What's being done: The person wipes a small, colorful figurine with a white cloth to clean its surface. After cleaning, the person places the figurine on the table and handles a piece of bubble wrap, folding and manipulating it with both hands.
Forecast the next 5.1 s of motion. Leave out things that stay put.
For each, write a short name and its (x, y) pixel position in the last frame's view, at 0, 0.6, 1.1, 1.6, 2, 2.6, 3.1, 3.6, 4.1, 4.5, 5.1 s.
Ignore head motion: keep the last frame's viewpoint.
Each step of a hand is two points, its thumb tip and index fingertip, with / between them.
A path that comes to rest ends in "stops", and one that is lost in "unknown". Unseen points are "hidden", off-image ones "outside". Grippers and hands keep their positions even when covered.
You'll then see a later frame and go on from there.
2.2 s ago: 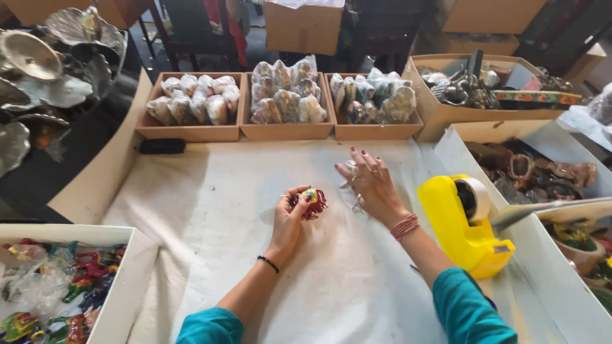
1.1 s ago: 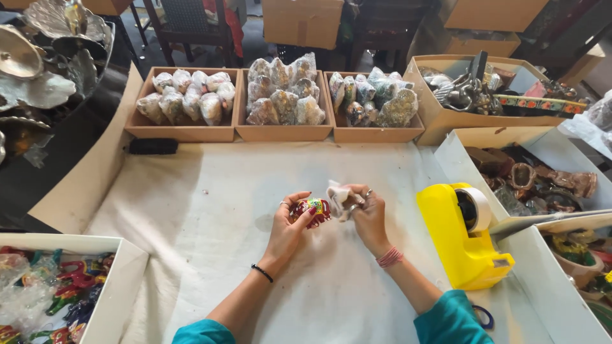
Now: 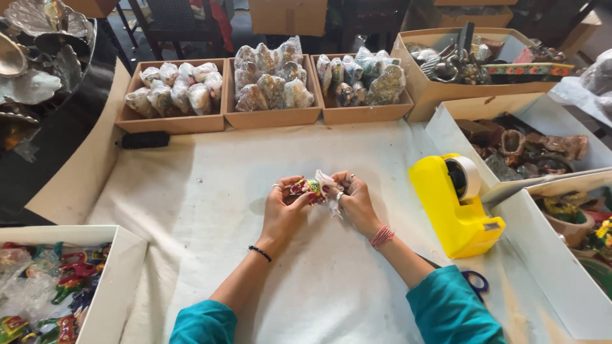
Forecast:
small red painted elephant figurine: (307, 189) (309, 185) (302, 194) (314, 193) (311, 190) (315, 195) (314, 188) (316, 188) (314, 187) (313, 188) (319, 194)
white cleaning cloth: (328, 188) (336, 184) (310, 186) (325, 186) (325, 188) (323, 189) (344, 181) (342, 180) (347, 184) (346, 184) (333, 178)
left hand: (309, 193)/(301, 179) (311, 196)/(303, 174) (315, 200)/(312, 179) (318, 204)/(314, 180) (314, 199)/(309, 179) (317, 207)/(317, 184) (311, 197)/(308, 178) (310, 197)/(308, 178) (309, 196)/(306, 177) (308, 196)/(305, 177) (317, 202)/(315, 183)
right hand: (328, 188)/(329, 183) (339, 178)/(336, 172) (320, 198)/(315, 189) (330, 188)/(325, 179) (330, 190)/(325, 178) (325, 190)/(328, 182) (355, 173)/(348, 167) (341, 188)/(335, 180) (351, 173)/(345, 167) (353, 182)/(343, 171) (338, 187)/(340, 172)

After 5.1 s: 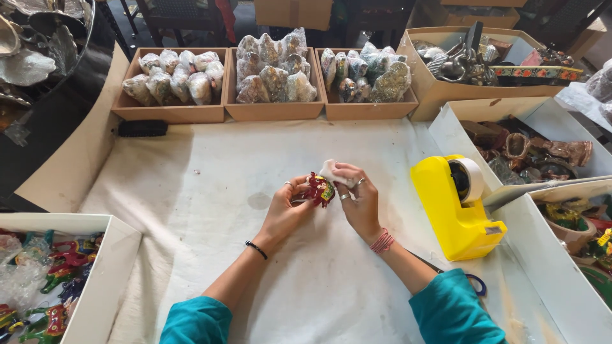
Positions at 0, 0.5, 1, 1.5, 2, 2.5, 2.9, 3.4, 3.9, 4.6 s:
white cleaning cloth: (334, 173) (324, 182) (328, 180) (316, 176) (315, 178) (329, 186) (332, 187) (327, 193) (330, 181) (331, 185)
right hand: (338, 183)/(340, 168) (328, 187)/(324, 175) (335, 184)/(327, 169) (326, 193)/(321, 180) (327, 194)/(314, 174) (334, 184)/(328, 176) (337, 184)/(332, 179) (327, 195)/(324, 181) (335, 184)/(330, 179) (339, 182)/(332, 174)

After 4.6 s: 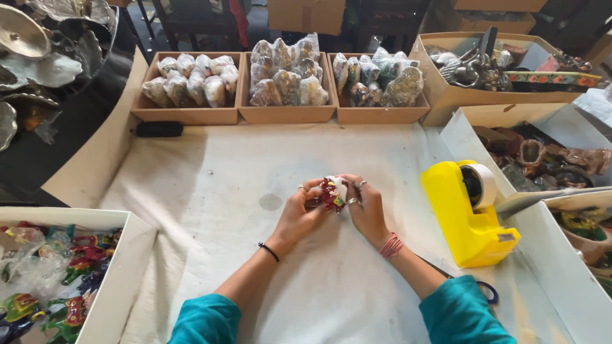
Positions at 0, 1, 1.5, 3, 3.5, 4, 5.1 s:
small red painted elephant figurine: (329, 195) (321, 191) (326, 198) (323, 188) (319, 185) stops
left hand: (329, 206)/(325, 182) (334, 205)/(316, 168) (342, 220)/(325, 176) (320, 199)/(322, 176) (316, 193)/(318, 173) stops
right hand: (347, 185)/(341, 177) (338, 195)/(335, 184) (341, 190)/(335, 181) (344, 188)/(342, 180) (338, 191)/(337, 186) (336, 192)/(338, 185) (350, 182)/(342, 178)

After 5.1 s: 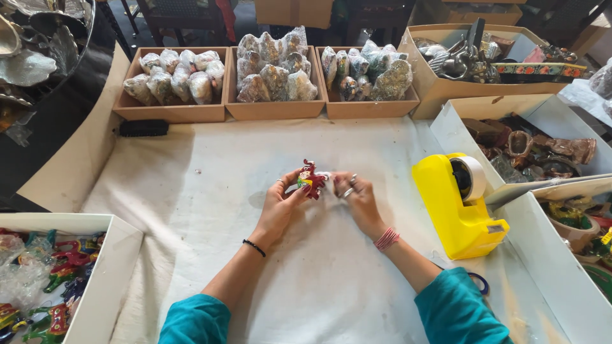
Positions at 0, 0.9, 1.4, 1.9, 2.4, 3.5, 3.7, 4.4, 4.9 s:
small red painted elephant figurine: (310, 181) (310, 182) (311, 182) (303, 177) (308, 181) (307, 184) (308, 183) (298, 188) (305, 198)
white cleaning cloth: (331, 182) (334, 179) (326, 182) (320, 178) (328, 177) (328, 188) (329, 184) (312, 186) (315, 180)
left hand: (306, 187)/(305, 170) (311, 187)/(303, 171) (306, 185)/(302, 175) (301, 185)/(298, 173) (303, 190)/(300, 175) (320, 198)/(308, 172) (316, 193)/(312, 175) (316, 201)/(306, 178) (320, 206)/(319, 189)
right hand: (342, 177)/(334, 174) (341, 175)/(340, 172) (330, 195)/(325, 185) (320, 194)/(319, 178) (329, 188)/(325, 178) (323, 195)/(324, 192) (329, 189)/(328, 186) (317, 203)/(309, 193) (322, 194)/(316, 183)

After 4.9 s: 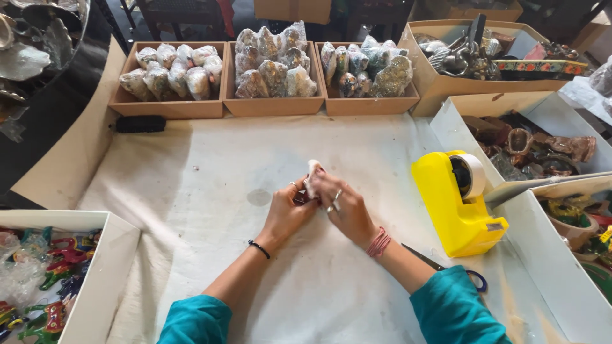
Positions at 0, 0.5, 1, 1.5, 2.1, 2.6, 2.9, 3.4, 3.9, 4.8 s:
small red painted elephant figurine: (303, 193) (317, 191) (318, 195) (313, 195) (322, 195) (315, 190) (312, 180) (319, 184) (317, 177) (311, 181)
white cleaning cloth: (314, 175) (320, 178) (323, 181) (315, 178) (329, 183) (325, 179) (320, 171) (336, 182) (332, 177) (391, 172)
left hand: (318, 201)/(317, 184) (320, 201)/(323, 187) (319, 204)/(323, 193) (315, 206)/(317, 197) (323, 201)/(323, 174) (316, 193)/(316, 178) (306, 183)/(304, 171) (311, 189)/(310, 176) stops
right hand: (320, 189)/(315, 178) (331, 179)/(327, 169) (329, 187)/(329, 179) (324, 202)/(311, 188) (338, 179)/(331, 174) (324, 195)/(320, 183) (323, 190)/(322, 183) (341, 174)/(331, 170) (338, 180)/(339, 168) (317, 196)/(317, 170)

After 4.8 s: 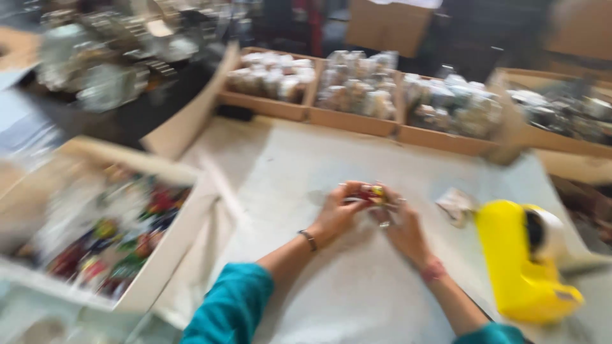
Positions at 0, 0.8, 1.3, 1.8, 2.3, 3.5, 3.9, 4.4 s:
piece of clear bubble wrap: (73, 199) (49, 220) (208, 153) (359, 213) (370, 197) (356, 202) (362, 216) (364, 230)
left hand: (368, 202)/(368, 189) (131, 172)/(105, 151) (194, 152)/(206, 152) (346, 203)/(362, 204) (366, 214)/(350, 188) (327, 223)/(334, 215) (358, 240)/(352, 240) (361, 255)/(357, 250)
right hand: (375, 210)/(379, 186) (360, 215)/(374, 184) (362, 215)/(377, 186) (377, 221)/(394, 190) (393, 204)/(393, 198) (385, 204)/(388, 206) (379, 210)/(381, 211) (406, 235)/(419, 220)

